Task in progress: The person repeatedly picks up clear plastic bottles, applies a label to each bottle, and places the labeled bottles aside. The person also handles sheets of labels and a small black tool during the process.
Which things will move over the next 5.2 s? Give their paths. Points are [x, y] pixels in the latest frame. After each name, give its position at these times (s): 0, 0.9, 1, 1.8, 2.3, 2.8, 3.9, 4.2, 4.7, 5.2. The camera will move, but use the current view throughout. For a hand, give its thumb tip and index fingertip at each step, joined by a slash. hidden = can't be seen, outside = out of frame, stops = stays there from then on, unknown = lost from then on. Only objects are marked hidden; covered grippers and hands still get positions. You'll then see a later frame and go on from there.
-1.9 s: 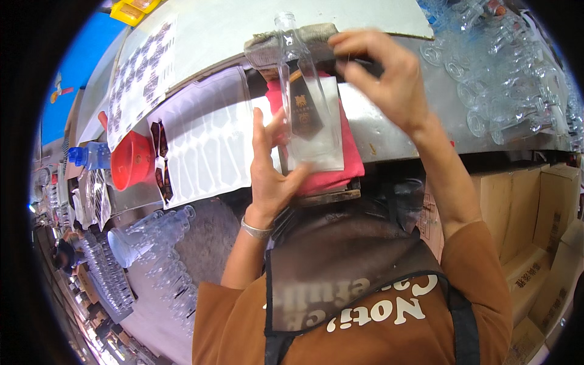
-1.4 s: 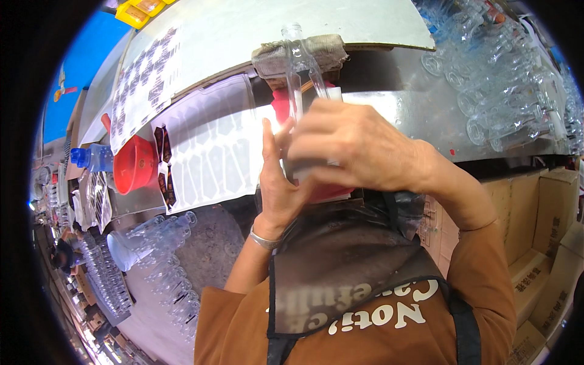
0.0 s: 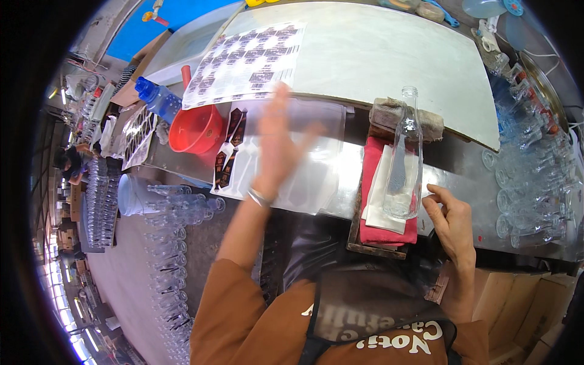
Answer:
clear bottle with black tie label: [404, 160] [401, 150] [402, 153] [396, 158] [397, 161] [401, 161] [405, 158] [403, 153] [394, 159] [391, 156]
flat black scraper: hidden hidden hidden [419, 224] [418, 225] [424, 217] [367, 215] [383, 202] [398, 213] [403, 174]
transparent barcode label: [285, 77] [413, 154] [408, 167] [399, 164] [399, 168] [404, 172] [406, 168] [407, 157] [391, 172] hidden
left hand: [320, 135]/[292, 95] [401, 191]/[417, 154] [402, 216]/[415, 178] [393, 177]/[399, 145] [394, 181]/[399, 150] [395, 182]/[402, 150] [396, 215]/[358, 151] [391, 214]/[356, 150] [376, 215]/[352, 149] [406, 98]/[395, 79]
right hand: [425, 203]/[429, 187] [398, 216]/[418, 177] [398, 216]/[420, 176] [408, 175]/[409, 158] [405, 180]/[408, 160] [432, 167]/[423, 160] [391, 197]/[382, 189] [401, 161]/[399, 152] [413, 204]/[416, 194] [407, 174]/[410, 158]

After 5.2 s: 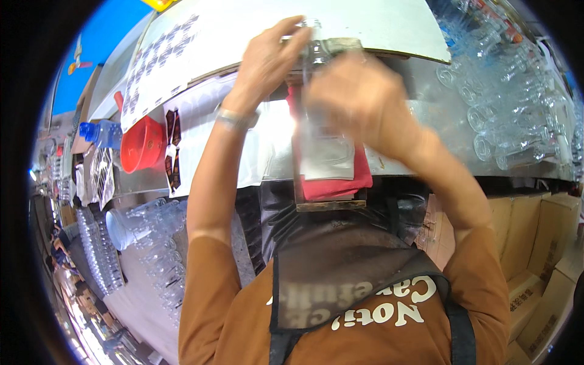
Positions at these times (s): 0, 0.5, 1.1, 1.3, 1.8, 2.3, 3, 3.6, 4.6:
clear bottle with black tie label: [323, 100] [192, 208] [177, 242] [173, 237] stops
clear bottle: hidden hidden hidden hidden hidden [336, 113] [327, 104] [330, 95] [329, 104]
flat black scraper: [321, 114] [544, 118] [541, 111] [536, 105] [526, 125] [391, 84] [371, 191] [371, 196] [406, 183]
black and gold tie-shaped label: [177, 130] [177, 130] [177, 130] [177, 130] [177, 130] [177, 130] [177, 130] [177, 130] [204, 135]
left hand: [315, 35]/[303, 21] [167, 194]/[142, 177] [164, 238]/[159, 243] [163, 237]/[158, 241] [156, 242]/[152, 252] [319, 148]/[295, 93] [321, 140]/[302, 106] [333, 152]/[310, 113] [236, 154]/[207, 140]
right hand: [328, 114]/[322, 94] [556, 93]/[558, 92] [538, 84]/[545, 81] [538, 83]/[542, 82] [538, 94]/[543, 83] [353, 21]/[357, 22] [349, 143]/[348, 122] [353, 145]/[354, 123] [396, 135]/[389, 122]

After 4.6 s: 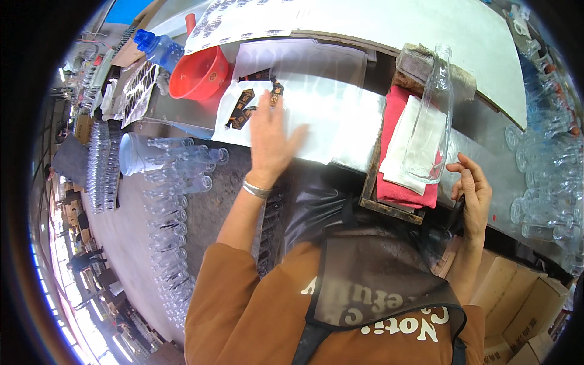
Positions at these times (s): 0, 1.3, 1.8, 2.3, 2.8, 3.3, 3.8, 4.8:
black and gold tie-shaped label: [242, 119] [242, 119] [242, 119] [242, 119] [254, 130] [256, 132] [256, 131] [245, 138]
black and gold tie-shaped label: [243, 100] [243, 100] [243, 100] [243, 100] [238, 117] [234, 122] [235, 117] [224, 123]
black and gold tie-shaped label: [276, 93] [277, 97] [287, 102] [305, 102] stops
left hand: [302, 126]/[277, 99] [251, 142]/[241, 119] [266, 108]/[266, 86] [238, 113]/[240, 100] [238, 129]/[242, 112] [248, 156]/[241, 132] [257, 153]/[246, 113] [239, 145]/[237, 140]
right hand: [464, 169]/[459, 155] [295, 117]/[288, 103] [303, 125]/[301, 118] [303, 134]/[300, 122] [271, 151]/[271, 134] [273, 131]/[271, 116] [266, 147]/[270, 126] [246, 135]/[250, 130]

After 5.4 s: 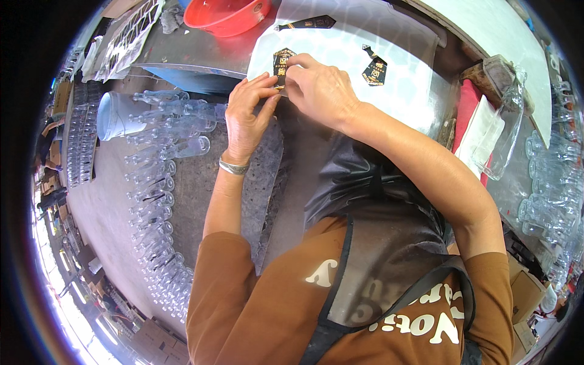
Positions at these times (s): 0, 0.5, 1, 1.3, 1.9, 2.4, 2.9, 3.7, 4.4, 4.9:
flat black scraper: hidden hidden hidden hidden hidden hidden [369, 161] [412, 192] [411, 185] [415, 185]
black and gold tie-shaped label: [282, 90] [283, 86] [291, 88] [295, 86] [294, 88] [292, 95] [334, 100] [384, 138] [385, 138] [394, 133]
black and gold tie-shaped label: [282, 64] [285, 63] [285, 65] [278, 67] [273, 70] [270, 81] [299, 104] [353, 109] [347, 128] [300, 54]
left hand: [275, 95]/[275, 90] [275, 89]/[272, 86] [277, 83]/[282, 64] [277, 88]/[278, 64] [272, 91]/[270, 70] [274, 93]/[277, 102] [316, 123]/[314, 128] [358, 126]/[359, 122] [361, 145]/[354, 123] [301, 56]/[294, 49]
right hand: [291, 85]/[295, 82] [291, 95]/[295, 89] [320, 91]/[316, 77] [336, 93]/[330, 72] [326, 88]/[329, 65] [322, 122]/[329, 119] [347, 104]/[334, 112] [404, 129]/[389, 132] [401, 125]/[389, 128] [410, 130]/[398, 112]

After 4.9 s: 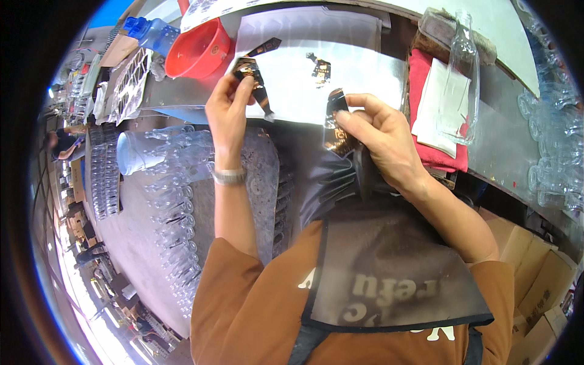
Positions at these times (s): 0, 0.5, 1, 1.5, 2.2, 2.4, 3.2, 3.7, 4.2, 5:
flat black scraper: [363, 169] [457, 197] [465, 186] [471, 169] [474, 122] [475, 124] [478, 124] [484, 153] [464, 172] [464, 170]
black and gold tie-shaped label: [337, 125] [437, 133] [455, 116] [458, 97] [450, 94] [454, 98] [454, 99] [453, 96] [449, 90] [450, 91]
left hand: [249, 83]/[245, 78] [269, 54]/[272, 50] [470, 65]/[466, 62] [464, 49]/[459, 37] [460, 109]/[437, 64] [463, 120]/[440, 64] [459, 118]/[436, 59] [448, 96]/[423, 60] [448, 106]/[429, 73] [452, 117]/[432, 72]
right hand: [338, 118]/[330, 105] [436, 136]/[434, 86] [459, 134]/[471, 82] [464, 120]/[472, 85] [463, 61]/[459, 61] [462, 64]/[461, 66] [462, 62]/[458, 63] [476, 91]/[460, 83] [460, 115]/[455, 95] [461, 112]/[454, 97]

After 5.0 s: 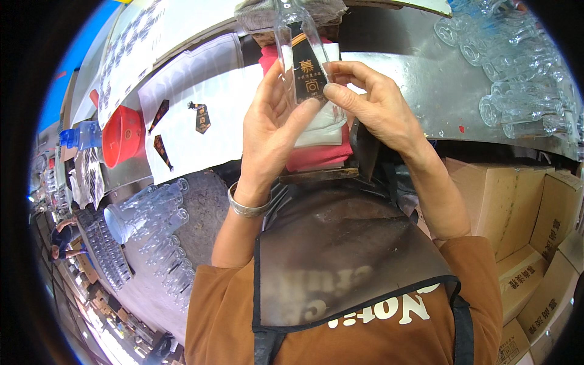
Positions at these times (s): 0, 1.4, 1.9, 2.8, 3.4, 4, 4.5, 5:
flat black scraper: [365, 150] [366, 144] [338, 19] [373, 58] [344, 73] [330, 6] [307, 4] [371, 20]
black and gold tie-shaped label: [308, 72] [310, 84] stops
left hand: [314, 103]/[284, 63] [307, 67]/[291, 24] [306, 71]/[260, 20] [308, 73]/[292, 19] [306, 73]/[288, 24] [309, 71]/[264, 21] [312, 70]/[258, 23] [294, 20]/[277, 30]
right hand: [325, 91]/[328, 71] [329, 85]/[325, 73] [343, 17]/outside [345, 6]/[334, 29] [300, 20]/[315, 37] outside outside [376, 10]/outside

